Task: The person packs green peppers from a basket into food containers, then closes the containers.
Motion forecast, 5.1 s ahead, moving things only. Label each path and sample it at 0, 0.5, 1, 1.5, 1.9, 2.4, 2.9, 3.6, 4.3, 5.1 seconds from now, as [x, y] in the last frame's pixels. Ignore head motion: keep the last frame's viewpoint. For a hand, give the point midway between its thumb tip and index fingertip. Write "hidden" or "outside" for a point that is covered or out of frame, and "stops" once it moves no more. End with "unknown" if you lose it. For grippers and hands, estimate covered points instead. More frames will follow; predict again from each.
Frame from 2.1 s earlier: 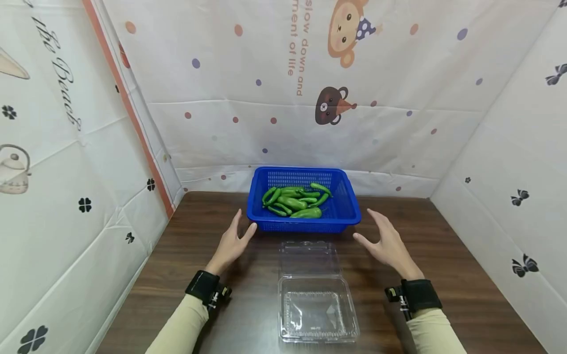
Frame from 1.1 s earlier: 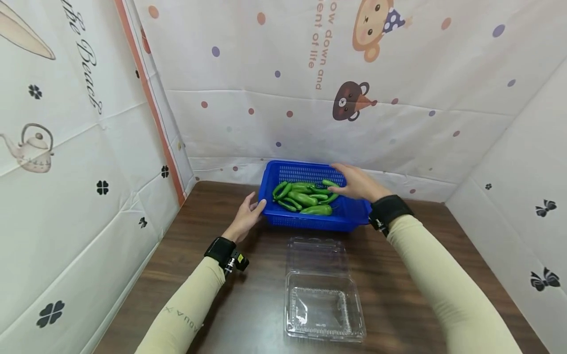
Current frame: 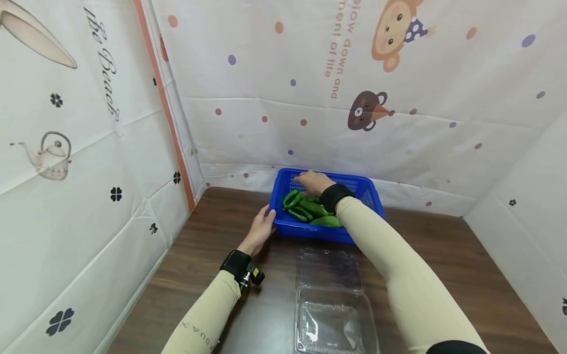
pair of curved green peppers: [291, 200] [291, 200] [289, 200] [288, 201] [289, 202] [291, 202] [296, 200] [309, 196] [326, 204] [343, 220]
left hand: [274, 208] [273, 210] [273, 210] [273, 210] [273, 211] [273, 211] [274, 209] [272, 207] [274, 211] [279, 219]
right hand: [299, 191] [296, 197] [293, 197] [291, 200] [293, 201] [295, 204] [299, 203] [311, 201] [326, 208] [344, 221]

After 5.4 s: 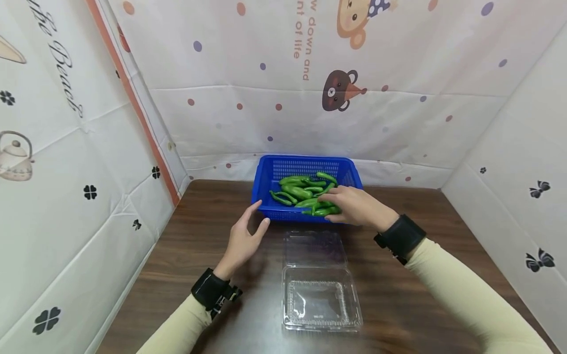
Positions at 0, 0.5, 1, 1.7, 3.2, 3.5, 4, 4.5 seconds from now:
pair of curved green peppers: [323, 209] [325, 226] [323, 245] [316, 268] [301, 292] stops
left hand: [267, 210] [281, 237] [293, 284] [293, 295] stops
right hand: [325, 212] [327, 230] [325, 248] [319, 272] [310, 296] stops

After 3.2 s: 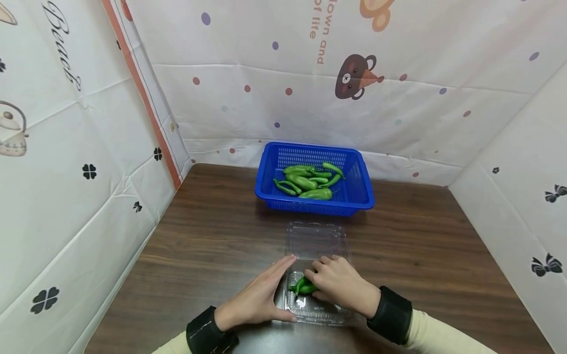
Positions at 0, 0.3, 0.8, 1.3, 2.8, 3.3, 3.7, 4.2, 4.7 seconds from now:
right hand: [314, 290] [313, 290] [312, 292] [313, 291] [317, 291] [316, 291] [312, 277] [313, 226] [321, 183]

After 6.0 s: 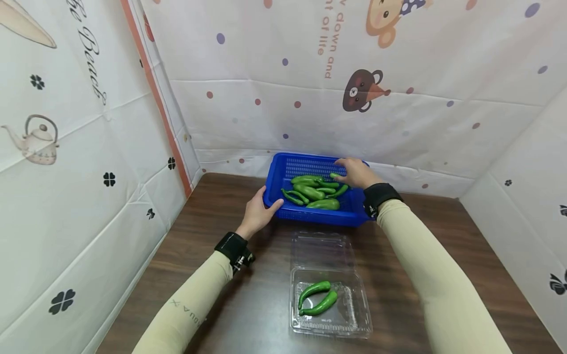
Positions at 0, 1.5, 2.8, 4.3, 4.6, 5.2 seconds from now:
light green pepper with curved tip: [336, 176] [328, 175] [327, 175] [336, 159] [340, 169] [345, 188]
left hand: [274, 193] [270, 192] [269, 192] [269, 202] [273, 208] [275, 219]
right hand: [336, 171] [336, 174] [339, 177] [338, 162] [340, 170] [341, 190]

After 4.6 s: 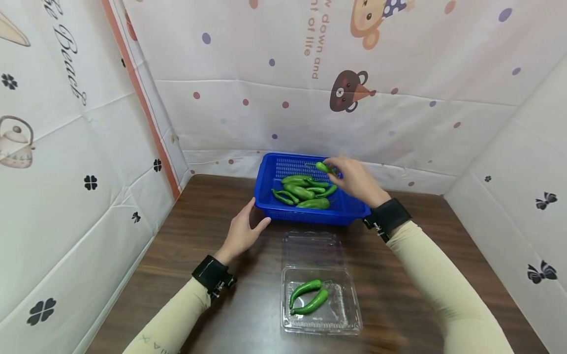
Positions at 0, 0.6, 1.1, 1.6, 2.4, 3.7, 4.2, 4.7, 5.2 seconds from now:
light green pepper with curved tip: [325, 168] [328, 186] [329, 200] [330, 213] [326, 240] [323, 274] [321, 293] [320, 307] [317, 314]
left hand: [262, 208] [264, 220] [274, 233] [287, 254] [294, 287] [294, 298] stops
right hand: [328, 170] [330, 189] [330, 202] [332, 218] [328, 245] [325, 279] [323, 299] [324, 315] [321, 323]

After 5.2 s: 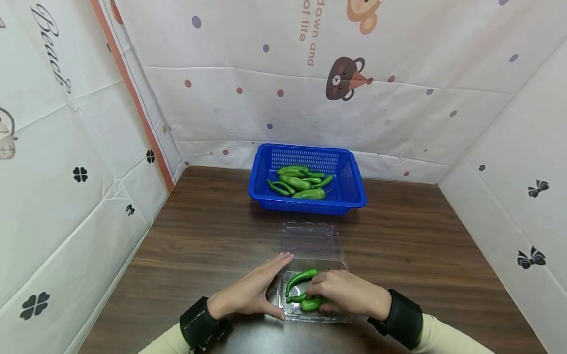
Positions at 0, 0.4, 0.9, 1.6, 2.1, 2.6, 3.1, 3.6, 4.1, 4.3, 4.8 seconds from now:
right hand: [317, 312] [315, 314] [314, 314] [313, 314] [315, 307] [309, 272] [293, 219] [290, 180] [290, 173] stops

